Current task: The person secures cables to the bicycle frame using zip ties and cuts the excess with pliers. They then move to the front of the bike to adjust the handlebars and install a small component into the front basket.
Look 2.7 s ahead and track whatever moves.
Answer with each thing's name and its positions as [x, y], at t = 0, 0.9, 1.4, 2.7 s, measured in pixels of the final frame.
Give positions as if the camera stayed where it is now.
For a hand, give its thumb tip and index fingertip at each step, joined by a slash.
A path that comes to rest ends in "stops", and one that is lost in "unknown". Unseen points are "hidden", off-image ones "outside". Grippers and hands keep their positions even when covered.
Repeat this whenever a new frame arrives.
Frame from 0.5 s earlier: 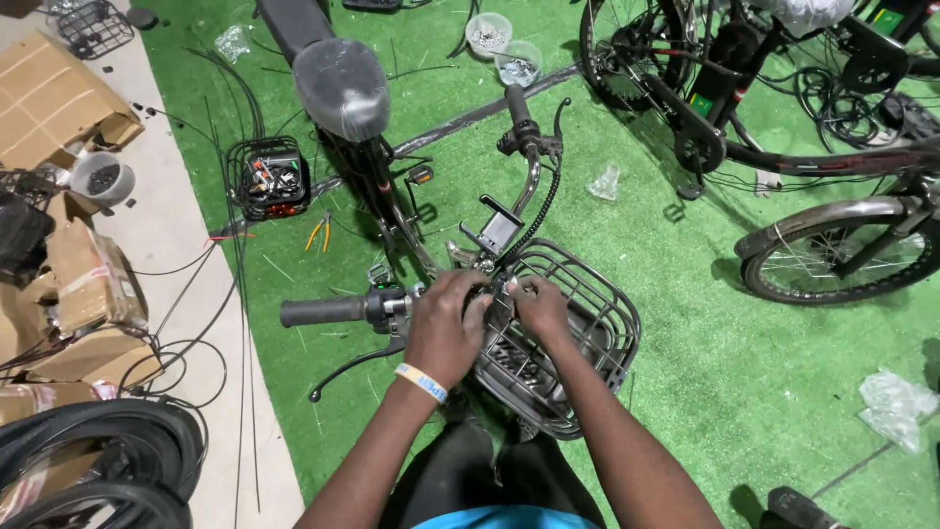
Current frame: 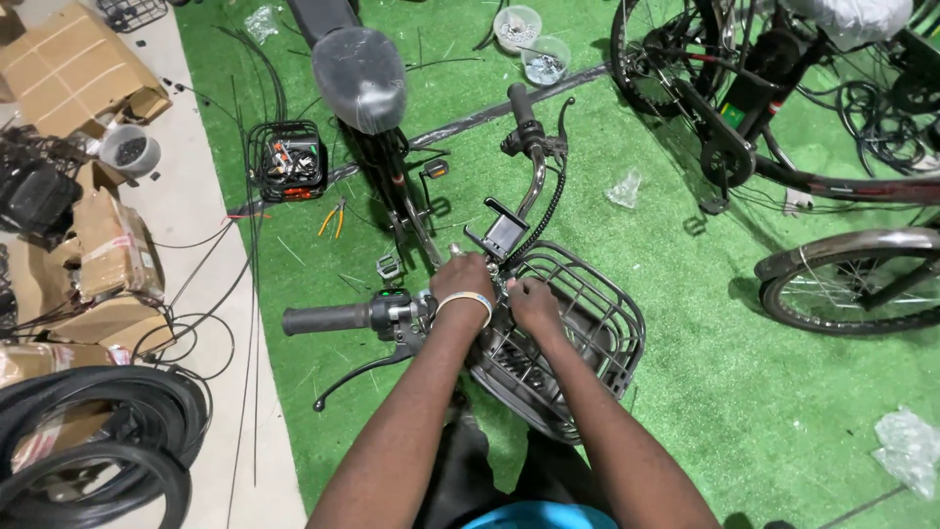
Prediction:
bicycle handlebar with black grips: [482, 279] [468, 260] [471, 277] [473, 286]
small silver metal component: [510, 284] [492, 272] [492, 285] [492, 305]
left hand: [476, 281]/[473, 273] [474, 273]/[460, 262] [476, 293]/[462, 289] [482, 313]/[465, 299]
right hand: [510, 282]/[511, 298] [495, 273]/[496, 292] [503, 276]/[506, 303] [494, 302]/[491, 311]

